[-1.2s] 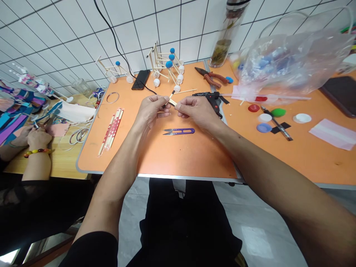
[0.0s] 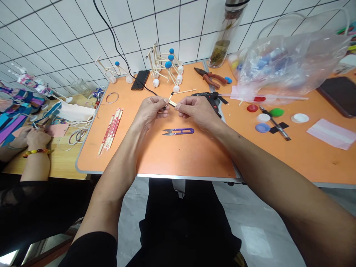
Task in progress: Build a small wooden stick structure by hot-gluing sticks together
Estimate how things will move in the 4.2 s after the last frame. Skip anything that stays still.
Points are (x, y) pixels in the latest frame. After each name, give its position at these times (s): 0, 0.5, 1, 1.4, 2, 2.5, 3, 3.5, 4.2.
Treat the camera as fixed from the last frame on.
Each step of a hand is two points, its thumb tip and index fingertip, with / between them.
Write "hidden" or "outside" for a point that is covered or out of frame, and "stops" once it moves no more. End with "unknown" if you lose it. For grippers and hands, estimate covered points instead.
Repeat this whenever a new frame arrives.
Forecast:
left hand: (174, 97)/(167, 104) (176, 99)/(166, 105) (178, 99)/(167, 106) (181, 100)/(170, 107) (177, 103)/(169, 106) (173, 102)/(168, 105) (173, 104)/(169, 105) stops

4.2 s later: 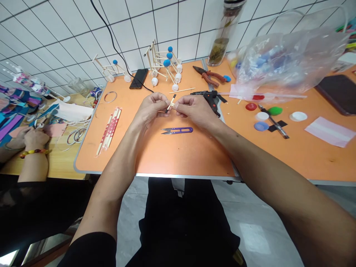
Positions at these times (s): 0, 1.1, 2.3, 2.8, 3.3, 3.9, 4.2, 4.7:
T-shaped wooden stick assembly with black tips: (172, 104) (172, 104) (173, 105) (173, 105) (172, 104) (179, 89) (176, 93) (172, 93)
left hand: (174, 104)/(166, 102) (178, 102)/(169, 105) (178, 104)/(171, 106) (177, 104)/(170, 106) (172, 108)/(169, 105) (175, 102)/(173, 98) (187, 101)/(181, 102) (183, 97)/(178, 102)
right hand: (172, 108)/(177, 111) (170, 107)/(178, 111) (175, 108)/(177, 111) (172, 107)/(178, 112) (172, 107)/(177, 112) (177, 92)/(179, 95) (174, 93)/(175, 97) (175, 94)/(175, 94)

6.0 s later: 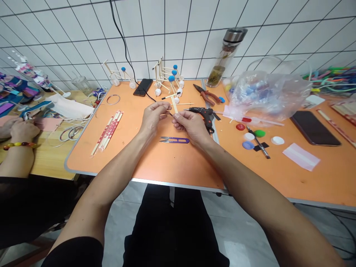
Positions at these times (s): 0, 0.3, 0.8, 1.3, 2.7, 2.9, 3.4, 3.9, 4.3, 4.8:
left hand: (168, 108)/(169, 106) (158, 109)/(157, 102) (174, 104)/(177, 107) (180, 103)/(179, 108) (170, 94)/(167, 101) (172, 97)/(168, 106) (172, 98)/(166, 108) (168, 103)/(169, 107) (184, 107)/(184, 111) (177, 102)/(176, 109)
right hand: (171, 113)/(174, 118) (172, 113)/(175, 119) (172, 113)/(174, 118) (171, 113)/(168, 120) (169, 115)/(172, 123) (168, 116)/(172, 124) (174, 117)/(174, 124) (177, 107)/(178, 116) (173, 110)/(175, 122) (175, 110)/(182, 111)

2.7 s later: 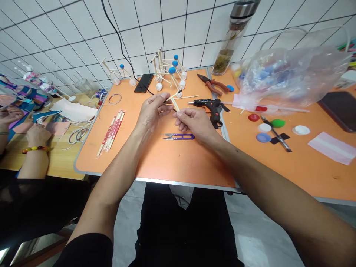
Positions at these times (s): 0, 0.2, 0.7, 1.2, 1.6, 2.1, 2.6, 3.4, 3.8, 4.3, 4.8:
T-shaped wooden stick assembly with black tips: (175, 103) (173, 104) (173, 105) (182, 95) (175, 101) (169, 99) (170, 101) (176, 106) (176, 106) (172, 105) (176, 106)
left hand: (170, 88)/(168, 96) (172, 90)/(169, 101) (173, 93)/(168, 103) (169, 98)/(171, 102) (186, 101)/(187, 106) (178, 96)/(178, 103) (179, 98)/(179, 106) (185, 105)/(184, 112) (184, 106)/(183, 114) (181, 104)/(182, 110) (186, 107)/(183, 115)
right hand: (171, 111)/(175, 119) (170, 112)/(175, 120) (176, 113)/(177, 120) (178, 102)/(180, 111) (174, 105)/(178, 118) (177, 105)/(185, 106) (188, 97)/(189, 103) (189, 109)/(185, 112) (187, 110)/(187, 115) (190, 108)/(184, 109) (190, 110)/(187, 114)

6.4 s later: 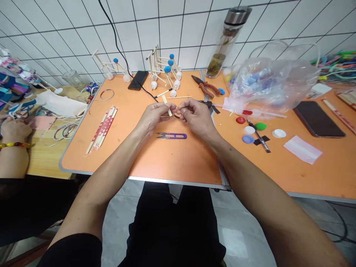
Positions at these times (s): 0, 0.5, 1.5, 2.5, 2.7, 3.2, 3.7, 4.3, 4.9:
T-shaped wooden stick assembly with black tips: (166, 102) (168, 103) (168, 103) (174, 102) (173, 102) (176, 99) (173, 102) (173, 105) (174, 108)
left hand: (174, 103)/(174, 108) (177, 102)/(177, 108) (180, 103)/(180, 108) (179, 104)/(176, 105) (178, 102)/(176, 105) (174, 103)/(175, 101) (169, 93)/(166, 101) (173, 98)/(167, 106) (179, 105)/(171, 110)
right hand: (178, 108)/(180, 111) (172, 108)/(176, 112) (170, 111)/(176, 111) (169, 110)/(174, 116) (172, 108)/(172, 116) (177, 106)/(176, 111) (172, 107)/(178, 113) (171, 106)/(177, 113) (171, 108)/(178, 116)

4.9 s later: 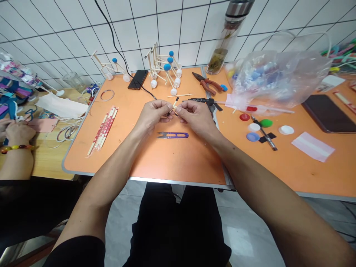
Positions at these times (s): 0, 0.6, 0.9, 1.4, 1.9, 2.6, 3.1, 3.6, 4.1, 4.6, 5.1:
T-shaped wooden stick assembly with black tips: (175, 107) (174, 107) (174, 108) (175, 107) (174, 107) (171, 105) (170, 104) (171, 105) (171, 106) (169, 108) (176, 97)
left hand: (179, 103)/(172, 109) (177, 105)/(171, 111) (178, 107)/(171, 111) (177, 105)/(172, 108) (180, 104)/(174, 110) (174, 99)/(167, 107) (171, 96)/(163, 106) (175, 97)/(166, 105) (174, 99)/(166, 107) (174, 97)/(164, 105) (179, 100)/(177, 103)
right hand: (171, 106)/(178, 115) (171, 109)/(178, 116) (171, 110)/(178, 115) (170, 107)/(178, 115) (169, 109)/(178, 116) (173, 109)/(177, 114) (177, 96)/(180, 112) (174, 106)/(179, 114) (174, 109)/(179, 114) (170, 114)/(175, 118) (177, 102)/(177, 110)

